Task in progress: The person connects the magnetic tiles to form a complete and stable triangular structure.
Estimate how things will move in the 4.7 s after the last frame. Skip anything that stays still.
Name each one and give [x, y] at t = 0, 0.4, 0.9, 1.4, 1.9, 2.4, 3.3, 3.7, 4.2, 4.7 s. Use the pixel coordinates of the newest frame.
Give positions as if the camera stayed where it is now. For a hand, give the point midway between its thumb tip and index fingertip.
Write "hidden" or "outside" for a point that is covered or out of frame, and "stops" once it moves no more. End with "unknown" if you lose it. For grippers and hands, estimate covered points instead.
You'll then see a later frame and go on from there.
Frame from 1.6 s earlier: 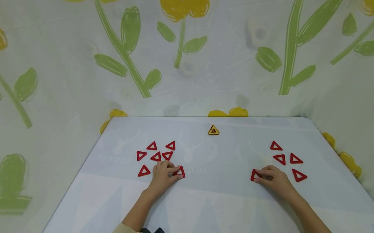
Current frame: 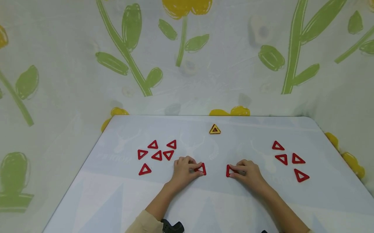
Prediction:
red triangular magnetic tile: [202, 170] [207, 169] [211, 169] stops
red triangular magnetic tile: [230, 171] [226, 170] [222, 170] stops
red triangular magnetic tile: [169, 155] [169, 155] [169, 155] [169, 155] [169, 155] [169, 155] [169, 154] [171, 156] [176, 159] [182, 166]
left hand: [201, 169] [207, 168] [211, 168] [213, 168] [213, 169] [200, 166] [167, 154] [170, 157] [176, 160] [183, 168]
right hand: [230, 173] [225, 171] [220, 170] stops

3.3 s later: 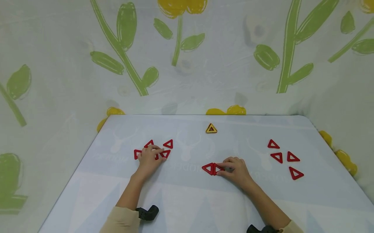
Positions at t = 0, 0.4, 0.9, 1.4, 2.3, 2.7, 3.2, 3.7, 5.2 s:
red triangular magnetic tile: [166, 154] [168, 155] [172, 158] [179, 166] [196, 174] [201, 176] [205, 174] stops
left hand: [163, 154] [166, 156] [173, 160] [180, 168] [193, 176] [198, 177] [202, 177] [200, 173] [166, 146]

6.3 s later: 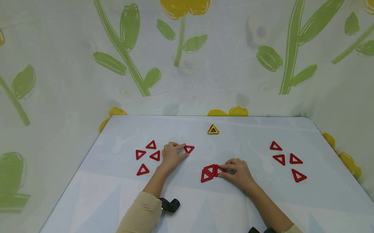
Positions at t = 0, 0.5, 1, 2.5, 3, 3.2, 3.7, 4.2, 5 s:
red triangular magnetic tile: [219, 171] [219, 170] [219, 171] [220, 166] [220, 164] [219, 164] [219, 163] [217, 164] [216, 166]
red triangular magnetic tile: [189, 149] [196, 154] [203, 157] [206, 164] [206, 162] [207, 162] [207, 162] [210, 163] [210, 165]
left hand: [186, 150] [193, 153] [199, 157] [204, 164] [202, 163] [202, 163] [204, 164] [208, 166] [209, 165]

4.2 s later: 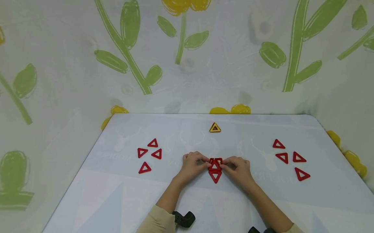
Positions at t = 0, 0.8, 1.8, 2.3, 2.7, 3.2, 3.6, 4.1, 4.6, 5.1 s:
red triangular magnetic tile: [216, 176] [216, 176] [218, 174] [220, 170] [221, 169] [220, 168] [219, 167] [216, 168] [214, 166] [214, 158]
right hand: [220, 166] [218, 168] [217, 173] [220, 172] [222, 170] [222, 169] [221, 169] [218, 170] [218, 170] [216, 160]

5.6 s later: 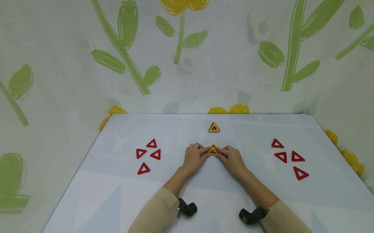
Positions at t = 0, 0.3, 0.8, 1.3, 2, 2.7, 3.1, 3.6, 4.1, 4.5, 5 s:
red triangular magnetic tile: [213, 151] [214, 147] [214, 140] stops
red triangular magnetic tile: [215, 149] [215, 145] [216, 138] stops
red triangular magnetic tile: [213, 150] [214, 145] [214, 140] stops
red triangular magnetic tile: [212, 149] [212, 145] [212, 138] stops
red triangular magnetic tile: [156, 155] [156, 155] [156, 155] [156, 155] [156, 155] [156, 155] [156, 155] [156, 155] [158, 154] [160, 154] [164, 154]
red triangular magnetic tile: [282, 157] [282, 157] [282, 157] [282, 157] [282, 157] [282, 157] [282, 157] [282, 157] [282, 157] [278, 157] [273, 158]
left hand: [209, 151] [210, 147] [210, 140] [210, 138] [204, 144] [183, 149] [167, 150] [154, 153] [157, 154] [160, 155] [164, 155]
right hand: [215, 152] [216, 148] [216, 141] [217, 139] [222, 144] [247, 149] [265, 150] [283, 154] [286, 159] [283, 160] [277, 161]

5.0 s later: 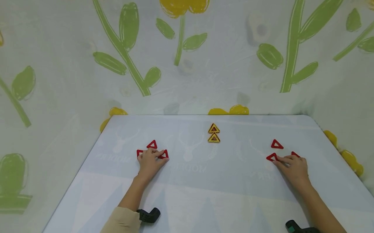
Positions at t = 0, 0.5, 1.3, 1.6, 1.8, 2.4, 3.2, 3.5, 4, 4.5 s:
red triangular magnetic tile: [164, 155] [170, 156] [182, 157] [186, 158] [189, 159] [196, 160] [205, 165] [208, 165] [210, 168] [211, 169]
red triangular magnetic tile: [272, 158] [265, 159] [254, 160] [251, 160] [248, 160] [242, 162] [232, 165] [227, 166] [222, 168] [220, 170]
left hand: [164, 156] [171, 156] [183, 157] [187, 158] [190, 159] [197, 161] [207, 165] [210, 166] [211, 168] [212, 169]
right hand: [277, 161] [269, 162] [258, 163] [254, 163] [252, 163] [245, 165] [235, 166] [230, 167] [224, 169] [221, 170]

